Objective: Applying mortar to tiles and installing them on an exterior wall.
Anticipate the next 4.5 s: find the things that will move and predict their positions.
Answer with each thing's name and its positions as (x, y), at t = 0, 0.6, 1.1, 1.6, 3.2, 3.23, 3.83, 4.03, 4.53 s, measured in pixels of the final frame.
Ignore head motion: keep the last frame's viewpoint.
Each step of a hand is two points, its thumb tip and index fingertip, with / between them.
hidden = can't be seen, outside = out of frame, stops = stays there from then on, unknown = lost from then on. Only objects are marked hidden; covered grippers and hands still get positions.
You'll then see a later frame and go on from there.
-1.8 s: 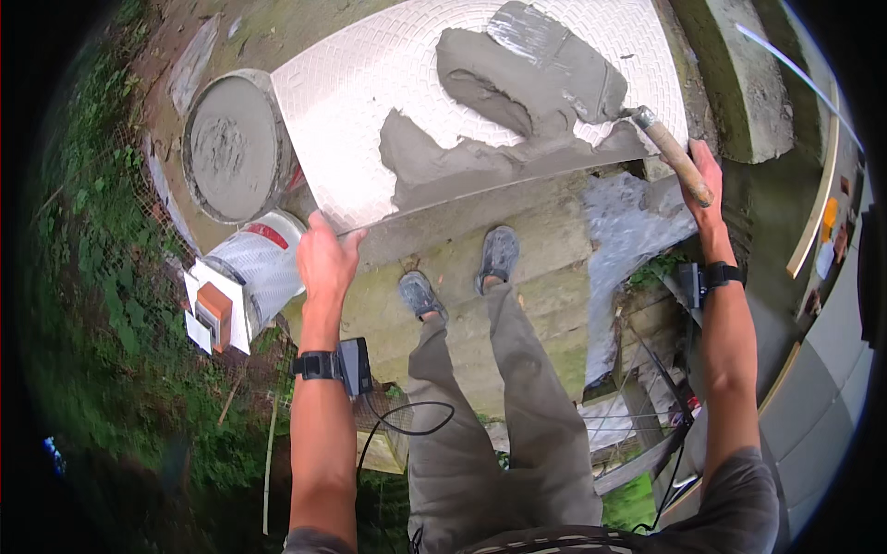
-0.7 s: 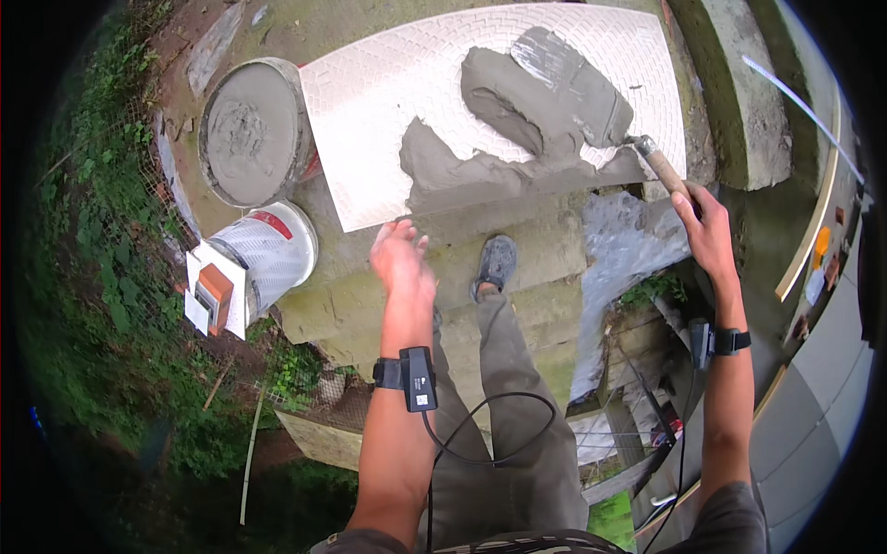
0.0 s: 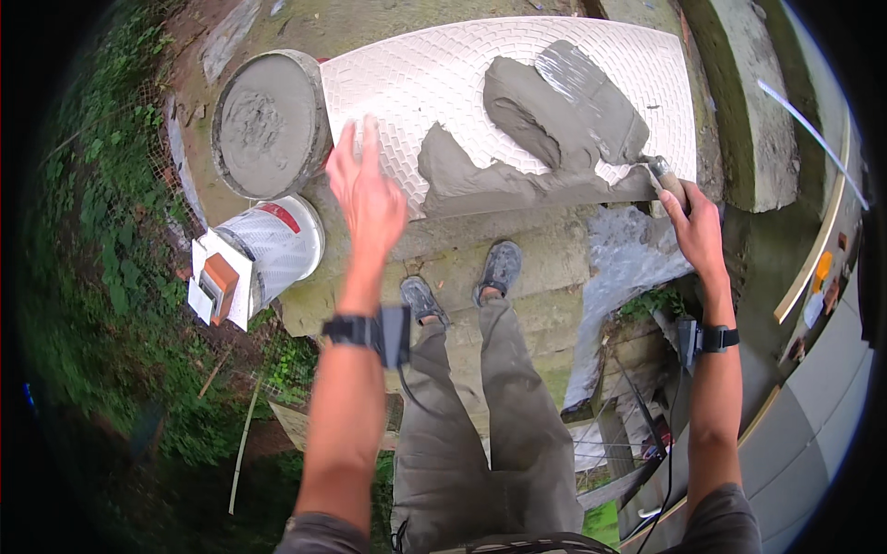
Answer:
steel trowel with wooden handle: (619, 127) (664, 153) (521, 79) outside (287, 158) (286, 153) (569, 169) (423, 173) (346, 172)
left hand: (378, 183)/(366, 127) (348, 268)/(346, 263) (295, 345)/(293, 360) (298, 361)/(294, 370) (317, 338)/(306, 348) (321, 339)/(309, 348) (342, 341)/(330, 349) (338, 343)/(328, 352) (337, 361)/(329, 369)
right hand: (665, 193)/(676, 191) (709, 213)/(687, 243) (588, 112)/(630, 139) outside (282, 184)/(305, 187) (278, 185)/(301, 187) (599, 257)/(615, 253) (435, 260)/(441, 242) (356, 209)/(360, 210)

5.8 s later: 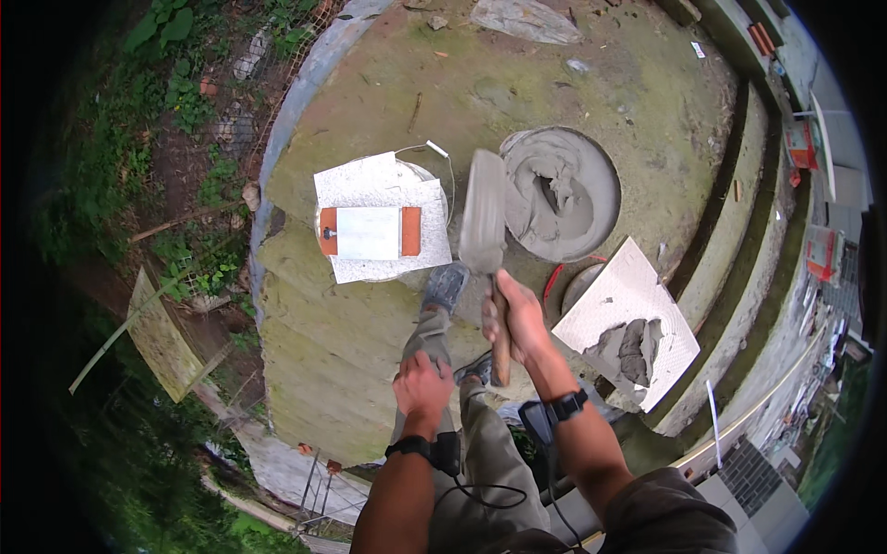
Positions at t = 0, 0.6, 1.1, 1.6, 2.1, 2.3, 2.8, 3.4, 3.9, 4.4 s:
steel trowel with wooden handle: (485, 249) (473, 212) (522, 209) (529, 232) (614, 233) (589, 211) (558, 206) (576, 229) (656, 369) (574, 274)
left hand: (438, 359)/(426, 364) (440, 350)/(428, 354) (444, 351)/(431, 355) (446, 354)/(433, 356) (438, 355)/(425, 358) (440, 359)/(427, 360) (428, 338)/(415, 339) (438, 351)/(426, 352) (439, 360)/(426, 359) (432, 370)/(419, 371)
right hand: (505, 270)/(494, 294) (475, 222)/(469, 242) (544, 220)/(522, 235) (554, 251)/(534, 274) (604, 277)/(612, 281) (581, 243)/(583, 242) (550, 214)/(553, 233) (571, 260)/(566, 271) (640, 403)/(650, 404) (552, 312)/(568, 313)

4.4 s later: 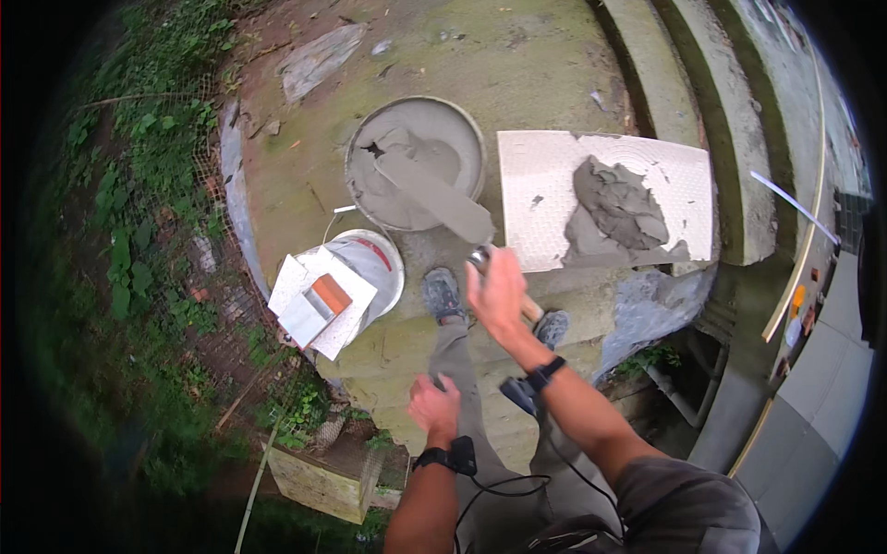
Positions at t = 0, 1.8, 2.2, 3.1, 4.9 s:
steel trowel with wooden handle: (460, 219) (598, 481) (614, 475) hidden hidden
left hand: (440, 378)/(430, 385) (578, 258)/(565, 263) (557, 271)/(543, 280) (649, 245)/(641, 234) unknown
right hand: (471, 265)/(486, 254) (581, 478)/(572, 482) (591, 479)/(587, 481) outside unknown

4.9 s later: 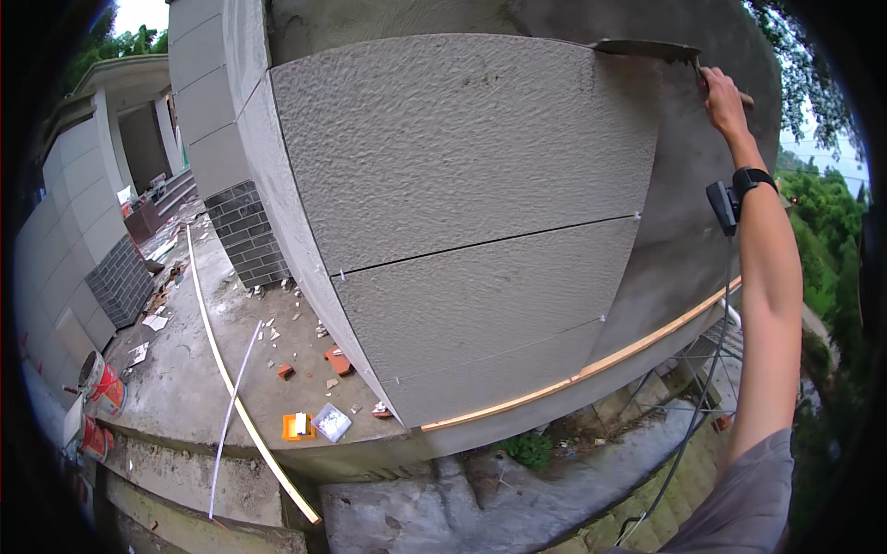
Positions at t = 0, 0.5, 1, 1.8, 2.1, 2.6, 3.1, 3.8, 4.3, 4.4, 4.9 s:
steel trowel with wooden handle: (671, 55) (512, 4) outside (737, 169) (724, 174) (703, 185) (700, 309) outside outside hidden outside
right hand: (711, 88)/(700, 68) (582, 35)/(576, 13) (569, 25)/(568, 2) (731, 225)/(740, 227) (715, 211)/(720, 223) (709, 213)/(718, 232) (691, 356)/(702, 349) outside outside unknown

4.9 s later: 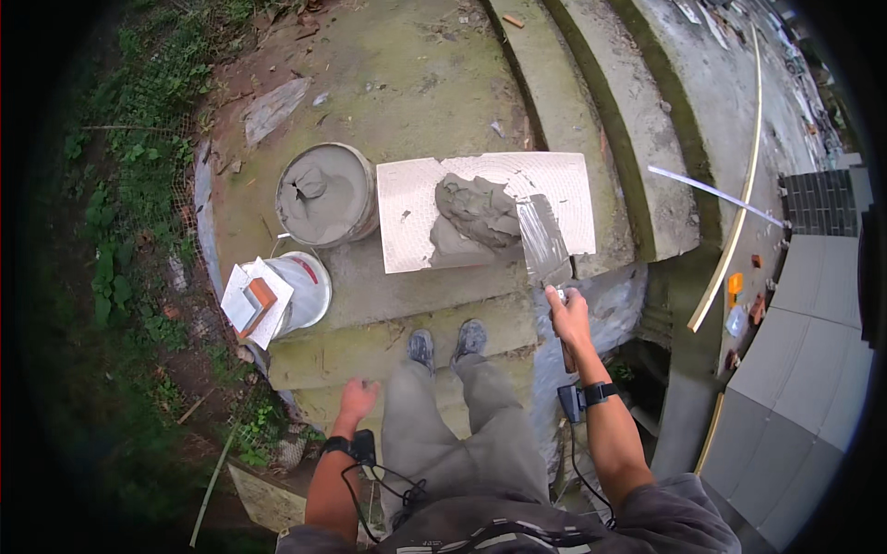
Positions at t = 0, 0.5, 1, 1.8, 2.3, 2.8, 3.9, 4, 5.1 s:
steel trowel with wooden handle: (549, 260) (489, 251) (462, 254) (466, 241) (444, 264) (449, 222) (436, 267) (443, 262) (548, 250)
left hand: (373, 384)/(363, 383) (347, 335)/(321, 332) (337, 320)/(314, 317) (360, 332)/(338, 332) (358, 334)/(339, 336) (353, 330)/(337, 335) (358, 329)/(339, 332) (358, 330)/(340, 333) (351, 330)/(329, 331)
right hand: (546, 287)/(553, 301) (500, 269)/(511, 282) (478, 283)/(484, 278) (462, 255)/(464, 264) (459, 285)/(471, 281) (471, 234)/(473, 231) (461, 297)/(469, 292) (467, 295)/(474, 291) (543, 267)/(543, 275)

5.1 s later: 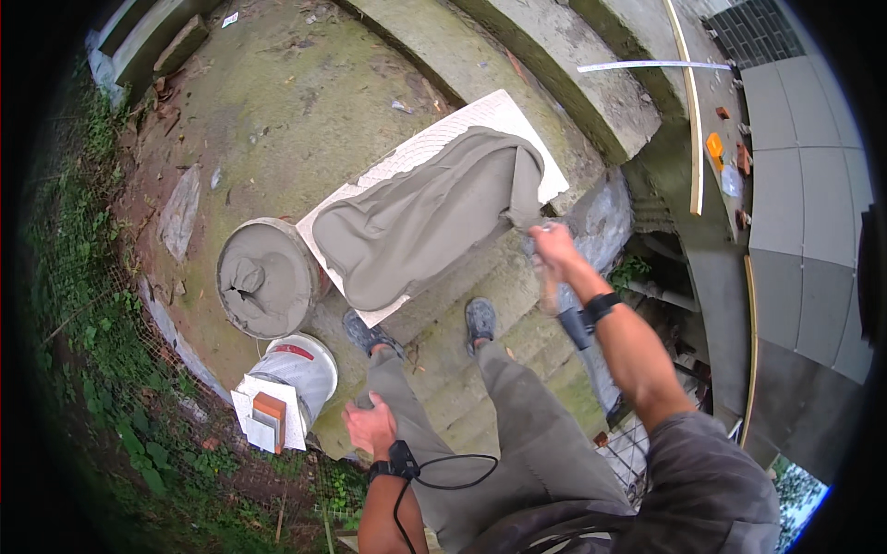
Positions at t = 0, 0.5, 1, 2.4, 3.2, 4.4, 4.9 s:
steel trowel with wooden handle: (527, 208) (524, 171) (561, 196) (412, 250) (426, 299) (412, 302) (584, 235)
right hand: (530, 229)/(534, 237) (547, 189)/(550, 186) (581, 223)/(596, 228) (421, 263)/(432, 265) (458, 330)/(466, 316) (432, 320)/(442, 325) (583, 258)/(590, 263)

